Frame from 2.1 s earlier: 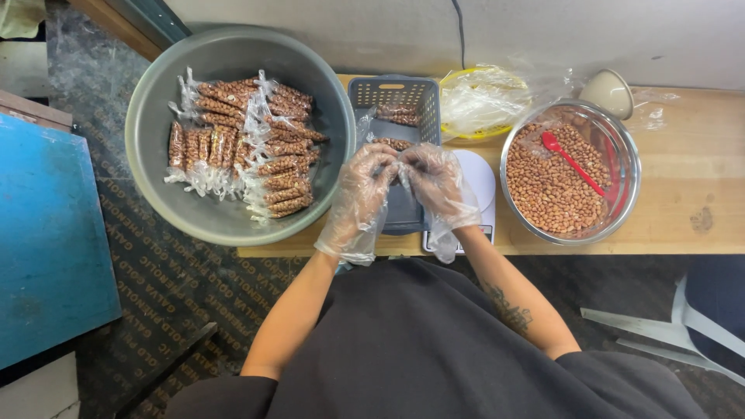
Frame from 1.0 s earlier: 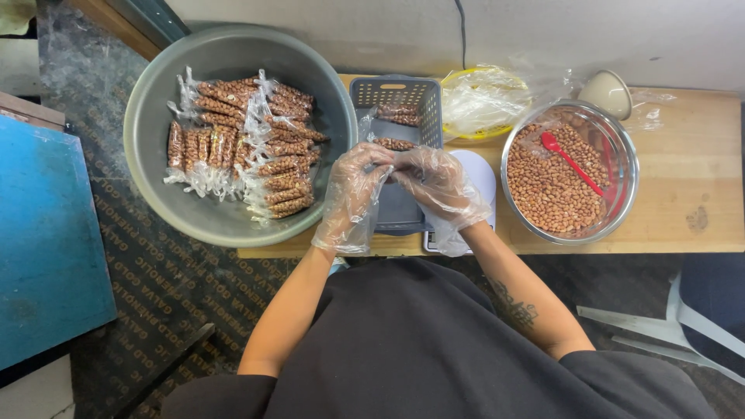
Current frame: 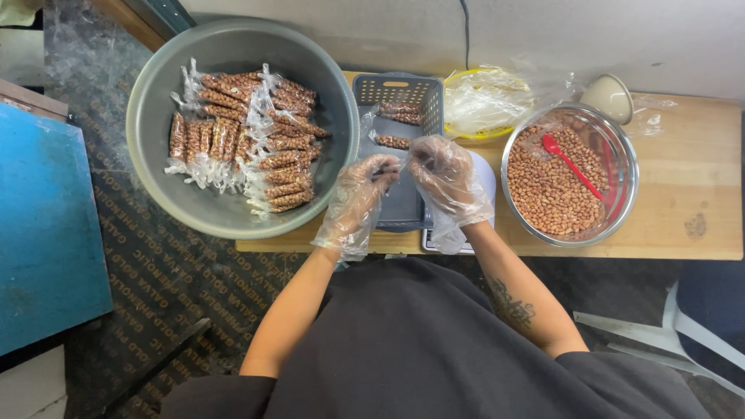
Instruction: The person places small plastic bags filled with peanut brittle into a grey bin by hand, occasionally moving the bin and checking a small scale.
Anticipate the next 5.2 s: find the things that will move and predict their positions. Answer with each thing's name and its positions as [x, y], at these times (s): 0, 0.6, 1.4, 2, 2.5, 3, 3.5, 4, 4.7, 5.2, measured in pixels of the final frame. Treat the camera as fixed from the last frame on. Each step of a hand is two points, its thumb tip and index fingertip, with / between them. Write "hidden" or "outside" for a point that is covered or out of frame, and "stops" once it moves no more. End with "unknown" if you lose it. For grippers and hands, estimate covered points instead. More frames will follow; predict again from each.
small knotted plastic bag of peanuts: [388, 172] [322, 168] [283, 126] hidden hidden hidden hidden hidden hidden hidden
small plastic bag of peanuts: [393, 142] [393, 142] [393, 142] [393, 142] [393, 142] [393, 142] [392, 151] [390, 162] [420, 160] [397, 168]
left hand: [404, 173]/[400, 160] [308, 155]/[306, 154] [276, 133]/[261, 136] [256, 150]/[244, 131] [270, 158]/[253, 130] [378, 134]/[385, 128] [387, 143]/[376, 129] [388, 159]/[391, 154] [432, 147]/[430, 150] [407, 149]/[413, 158]
right hand: [399, 161]/[412, 148] [331, 184]/[329, 160] [297, 139]/[296, 127] [258, 134]/[251, 104] [267, 148]/[253, 112] [405, 113]/[395, 107] [396, 156]/[397, 155] [400, 145]/[402, 148] [418, 123]/[416, 123] [389, 152]/[389, 130]

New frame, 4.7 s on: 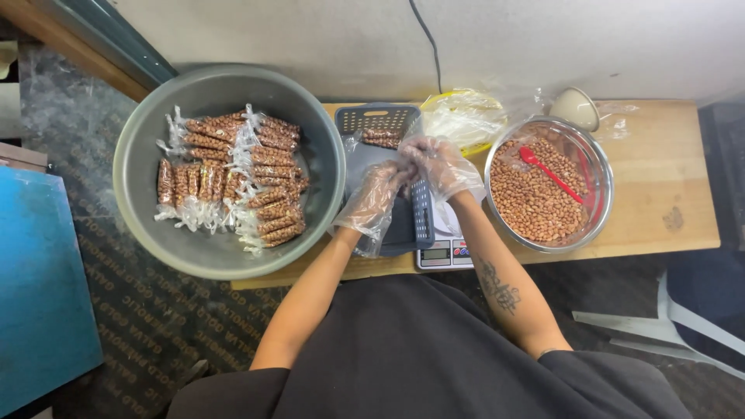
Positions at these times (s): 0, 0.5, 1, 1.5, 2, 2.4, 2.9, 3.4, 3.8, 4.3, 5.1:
small plastic bag of peanuts: [405, 186] [385, 195] [384, 190] [376, 210] [385, 190] [399, 203] [400, 190] [391, 196] [389, 202] stops
left hand: [416, 175]/[414, 178] [392, 176]/[398, 184] [385, 172]/[391, 185] [377, 186]/[382, 190] [389, 183]/[390, 183] [392, 172]/[389, 170] [381, 169]/[382, 171] [393, 183]/[392, 187] [399, 187]/[396, 192] [393, 196]/[388, 195] [382, 178]/[381, 178]
right hand: [399, 152]/[398, 152] [375, 183]/[373, 162] [386, 156]/[382, 167] [397, 132]/[397, 138] [400, 181]/[405, 181] [403, 161]/[398, 164] [372, 189]/[372, 188] [387, 191]/[388, 197] [400, 175]/[397, 173] [388, 192]/[385, 185] [383, 189]/[381, 180]

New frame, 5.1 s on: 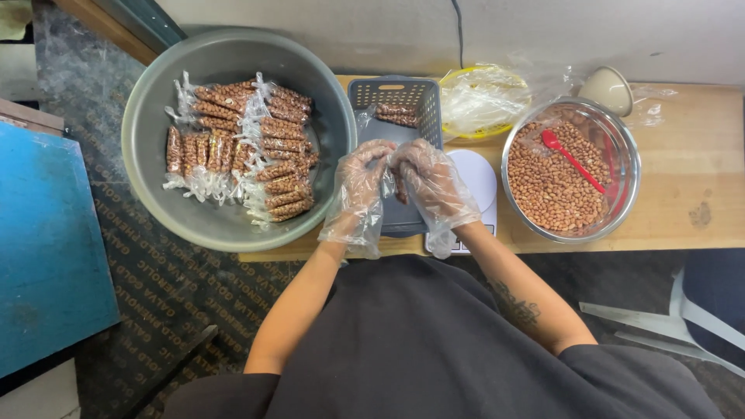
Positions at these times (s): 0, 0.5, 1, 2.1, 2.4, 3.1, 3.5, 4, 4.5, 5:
small plastic bag of peanuts: [399, 186] [398, 179] [397, 184] [328, 165] [274, 169] hidden hidden hidden hidden hidden
small plastic bag of peanuts: [397, 111] [397, 111] [397, 111] [397, 111] [397, 111] [397, 111] [392, 110] [384, 142] [382, 151] [402, 172]
small plastic bag of peanuts: [400, 120] [400, 120] [400, 120] [400, 120] [400, 120] [400, 120] [388, 117] [381, 146] [380, 156] [379, 157]
left hand: [395, 155]/[394, 154] [391, 156]/[390, 152] [404, 166]/[400, 156] [308, 141]/[309, 139] [259, 170]/[259, 172] [259, 147]/[241, 138] [320, 145]/[332, 133] [381, 187]/[382, 184] [388, 190]/[389, 183] [421, 139]/[410, 130]
right hand: [395, 165]/[393, 156] [399, 163]/[397, 154] [399, 165]/[400, 165] [343, 178]/[341, 159] [294, 180]/[289, 169] [279, 132]/[270, 123] [388, 125]/[388, 108] [386, 150]/[391, 145] [376, 146]/[379, 131] [387, 121]/[387, 124]

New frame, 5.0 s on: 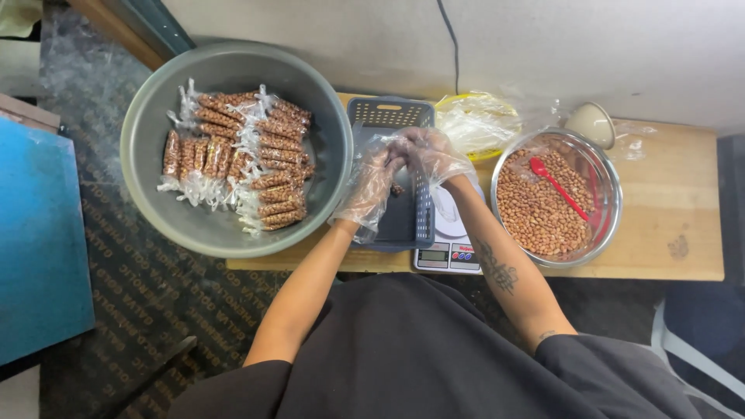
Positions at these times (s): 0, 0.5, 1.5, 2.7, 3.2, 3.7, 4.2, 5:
small plastic bag of peanuts: [396, 187] [384, 199] [385, 201] [386, 201] [392, 215] [388, 201] [383, 187] [391, 178]
left hand: [417, 155]/[406, 147] [389, 171]/[396, 185] [389, 187]/[396, 200] [384, 185]/[394, 196] [398, 198]/[407, 211] [382, 185]/[384, 197] [403, 186]/[403, 188] [383, 168]/[382, 177]
right hand: [384, 137]/[384, 140] [407, 132]/[411, 126] [414, 130]/[407, 139] [442, 123]/[433, 132] [429, 127]/[423, 131] [396, 192]/[379, 172] [423, 183]/[419, 186] [379, 183]/[376, 187]

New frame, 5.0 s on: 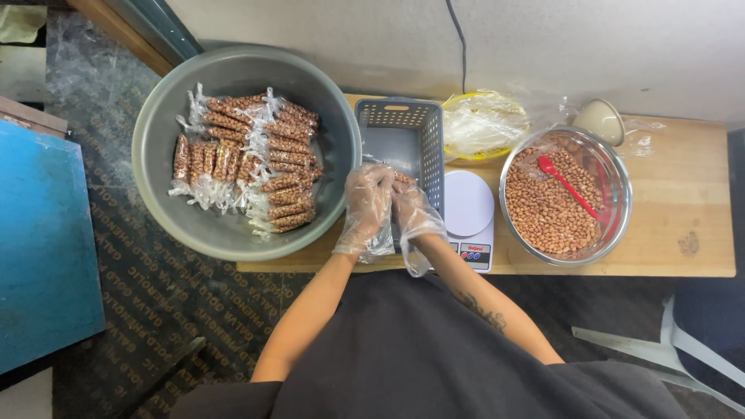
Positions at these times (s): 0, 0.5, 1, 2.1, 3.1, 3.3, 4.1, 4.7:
small plastic bag of peanuts: [399, 179] [403, 197] [393, 192] [395, 202] [394, 206] [401, 195] [399, 207] [320, 171]
left hand: [394, 171]/[393, 179] [407, 187]/[405, 192] [404, 184]/[398, 186] [396, 169]/[390, 175] [403, 182]/[400, 172] [408, 177]/[403, 171] [403, 188]/[394, 175] [298, 162]/[296, 160]
right hand: [389, 185]/[386, 189] [414, 178]/[412, 189] [408, 170]/[400, 171] [396, 176]/[394, 180] [395, 187]/[397, 182] [400, 176]/[401, 173] [393, 180]/[400, 162] [326, 184]/[323, 168]

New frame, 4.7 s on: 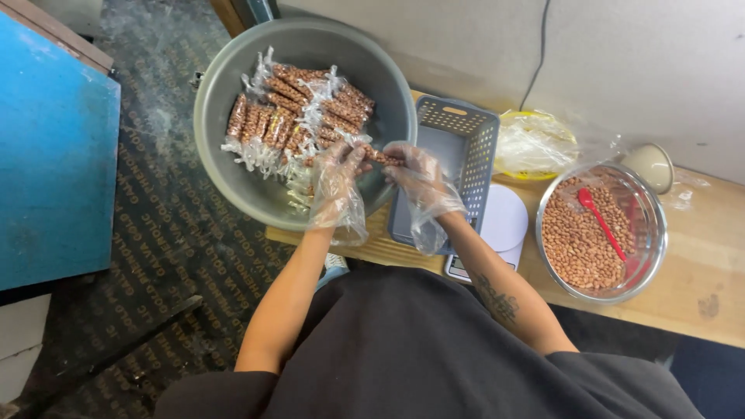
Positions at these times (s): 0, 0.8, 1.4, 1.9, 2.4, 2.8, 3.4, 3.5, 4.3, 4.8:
small plastic bag of peanuts: [382, 157] [334, 89] hidden hidden hidden hidden hidden hidden hidden hidden
small plastic bag of peanuts: hidden hidden [440, 167] [423, 168] [463, 181] [467, 192] [459, 196] [465, 201] [451, 210] [451, 194]
left hand: [365, 144]/[362, 142] [332, 91]/[325, 74] [437, 168]/[436, 155] [438, 177]/[419, 165] [468, 181]/[466, 176] [474, 177]/[473, 189] [462, 194]/[457, 186] [474, 191]/[467, 195] [461, 189]/[467, 207] [462, 191]/[463, 196]
right hand: [384, 172]/[384, 154] [354, 103]/[346, 93] [449, 156]/[445, 151] [421, 159]/[421, 158] [463, 171]/[465, 167] [469, 170]/[468, 167] [451, 176]/[445, 170] [459, 171]/[448, 176] [534, 131]/[518, 138] [482, 173]/[474, 176]

